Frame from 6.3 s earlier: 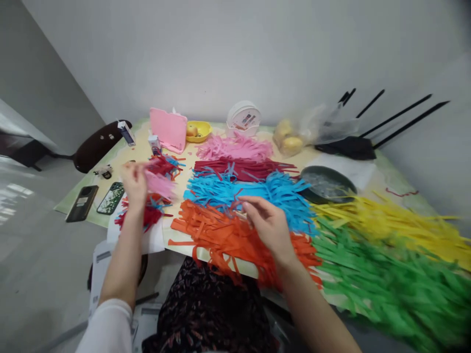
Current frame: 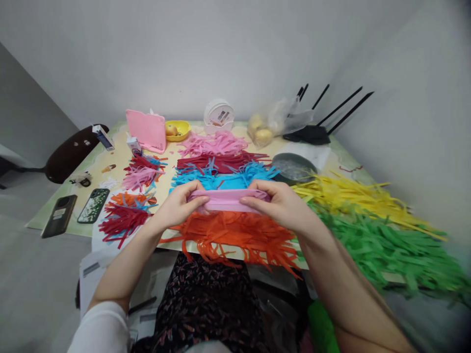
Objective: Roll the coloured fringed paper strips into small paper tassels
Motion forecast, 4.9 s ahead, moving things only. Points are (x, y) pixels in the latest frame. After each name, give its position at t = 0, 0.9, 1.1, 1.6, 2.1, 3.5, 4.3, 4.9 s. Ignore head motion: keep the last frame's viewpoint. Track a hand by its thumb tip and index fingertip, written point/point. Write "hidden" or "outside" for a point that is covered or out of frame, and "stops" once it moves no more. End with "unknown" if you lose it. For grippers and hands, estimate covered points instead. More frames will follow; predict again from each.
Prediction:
pink fringed paper tassel: (225, 200) (223, 196) (223, 195) (225, 195) (225, 197) (218, 200) (240, 180) (235, 187)
left hand: (211, 198)/(204, 201) (210, 198)/(208, 191) (210, 197)/(204, 199) (207, 197)/(213, 199) (212, 198)/(209, 200) (211, 200)/(216, 201) (219, 161)/(220, 167) (232, 172)/(228, 175)
right hand: (238, 199)/(254, 205) (239, 195)/(237, 188) (238, 196)/(239, 198) (243, 196)/(239, 199) (237, 198)/(236, 198) (219, 206)/(215, 208) (284, 153)/(280, 156) (279, 167)/(282, 166)

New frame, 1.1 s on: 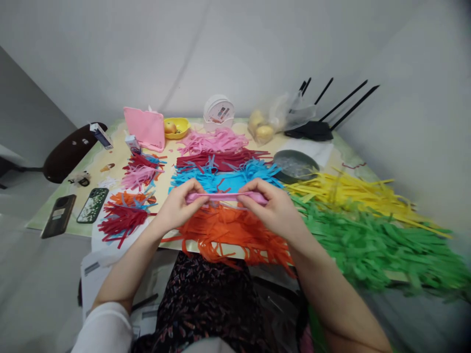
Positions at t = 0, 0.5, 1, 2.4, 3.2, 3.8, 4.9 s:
pink fringed paper tassel: (223, 196) (225, 196) (224, 197) (217, 200) (240, 179) (235, 187) (228, 216)
left hand: (210, 197)/(203, 199) (206, 197)/(212, 199) (211, 198)/(208, 200) (210, 200)/(215, 200) (219, 160)/(220, 166) (232, 171)/(228, 173) (231, 202)/(231, 203)
right hand: (239, 196)/(239, 198) (244, 196)/(239, 199) (238, 198)/(236, 198) (219, 207)/(215, 208) (285, 151)/(281, 154) (280, 164)/(284, 164) (237, 202)/(235, 201)

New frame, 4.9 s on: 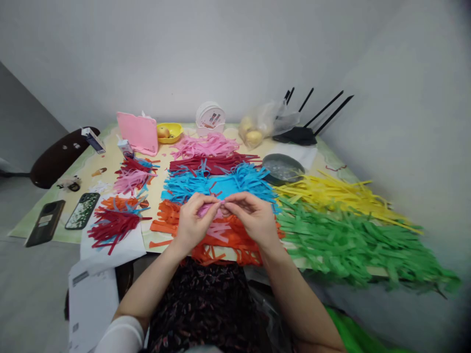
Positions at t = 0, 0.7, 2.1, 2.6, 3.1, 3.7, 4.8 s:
pink fringed paper tassel: (215, 218) (215, 218) (108, 228) (120, 224) stops
yellow fringed paper tassel: hidden hidden hidden hidden hidden (342, 189) (344, 177)
left hand: (220, 205)/(220, 205) (223, 207)/(216, 203) (138, 223)/(137, 218) (347, 207)/(343, 209) (327, 198)/(322, 197) (335, 198)/(324, 192) (348, 164)/(347, 160)
right hand: (225, 204)/(224, 203) (219, 204)/(218, 205) (263, 214)/(258, 214) (390, 205)/(382, 202) (450, 214)/(448, 201) (345, 200)/(346, 200) (321, 192)/(325, 186)

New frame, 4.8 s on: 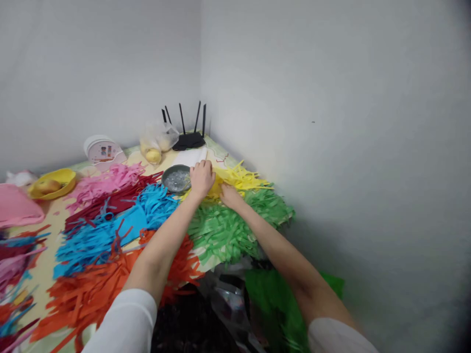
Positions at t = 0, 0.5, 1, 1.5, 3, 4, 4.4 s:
yellow fringed paper tassel: (214, 181) (136, 155) (110, 253) (87, 286) stops
left hand: (211, 171)/(211, 168) (104, 164)/(102, 163) (104, 268)/(107, 265) (60, 297)/(69, 281) (75, 295)/(82, 296) (66, 297)/(75, 289) (62, 307)/(71, 307)
right hand: (215, 193)/(216, 187) (216, 191)/(219, 187) (116, 276)/(89, 258) (108, 274)/(91, 273) (97, 283)/(106, 283) (102, 273)/(110, 271) (106, 275)/(109, 284)

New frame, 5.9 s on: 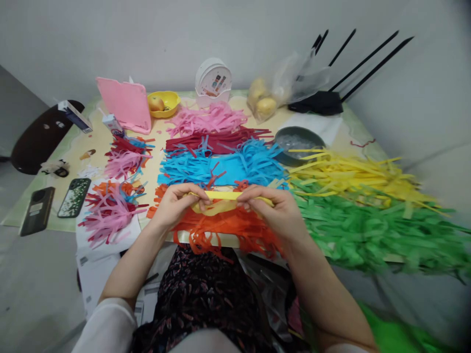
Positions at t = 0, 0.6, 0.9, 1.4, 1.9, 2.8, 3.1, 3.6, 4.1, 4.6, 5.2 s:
yellow fringed paper tassel: (223, 196) (224, 198) (227, 197) (226, 211) (220, 202) (237, 175) (225, 184) (224, 188) (203, 196) (197, 209) (197, 212)
left hand: (203, 197)/(206, 201) (209, 198)/(211, 197) (209, 201)/(217, 202) (217, 214)/(222, 210) (209, 201)/(221, 200) (206, 165)/(209, 162) (210, 169)/(211, 176) (218, 170)/(218, 172) (212, 187)/(213, 188) (211, 196)/(210, 191) (207, 191)/(207, 187)
right hand: (246, 199)/(237, 204) (243, 198)/(239, 197) (244, 197)/(241, 199) (247, 212)/(234, 222) (220, 207)/(218, 214) (259, 139)/(254, 141) (274, 133)/(278, 129) (268, 137)/(267, 138) (215, 185)/(218, 186) (210, 186)/(212, 187) (213, 184)/(215, 189)

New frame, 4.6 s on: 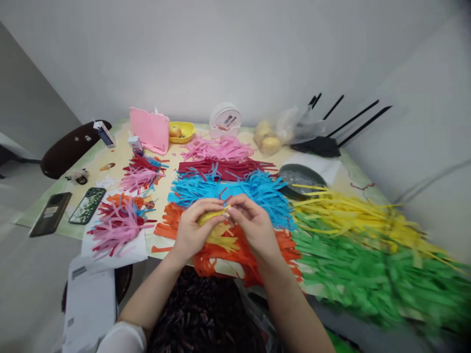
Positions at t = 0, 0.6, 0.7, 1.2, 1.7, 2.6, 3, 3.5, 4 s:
yellow fringed paper tassel: (217, 227) (216, 229) (213, 229) (133, 175) (151, 175) (197, 173) stops
yellow fringed paper strip: hidden hidden hidden hidden hidden (377, 203) (376, 206) (387, 203) (371, 202)
left hand: (225, 217)/(225, 212) (222, 212)/(221, 209) (221, 213)/(220, 209) (130, 164)/(131, 163) unknown
right hand: (226, 208)/(227, 209) (228, 206)/(229, 211) (230, 204)/(232, 210) (240, 208)/(238, 206) (391, 214)/(378, 216) (373, 221)/(374, 216) (374, 216)/(376, 210) (402, 204)/(392, 205) (360, 215)/(364, 210)

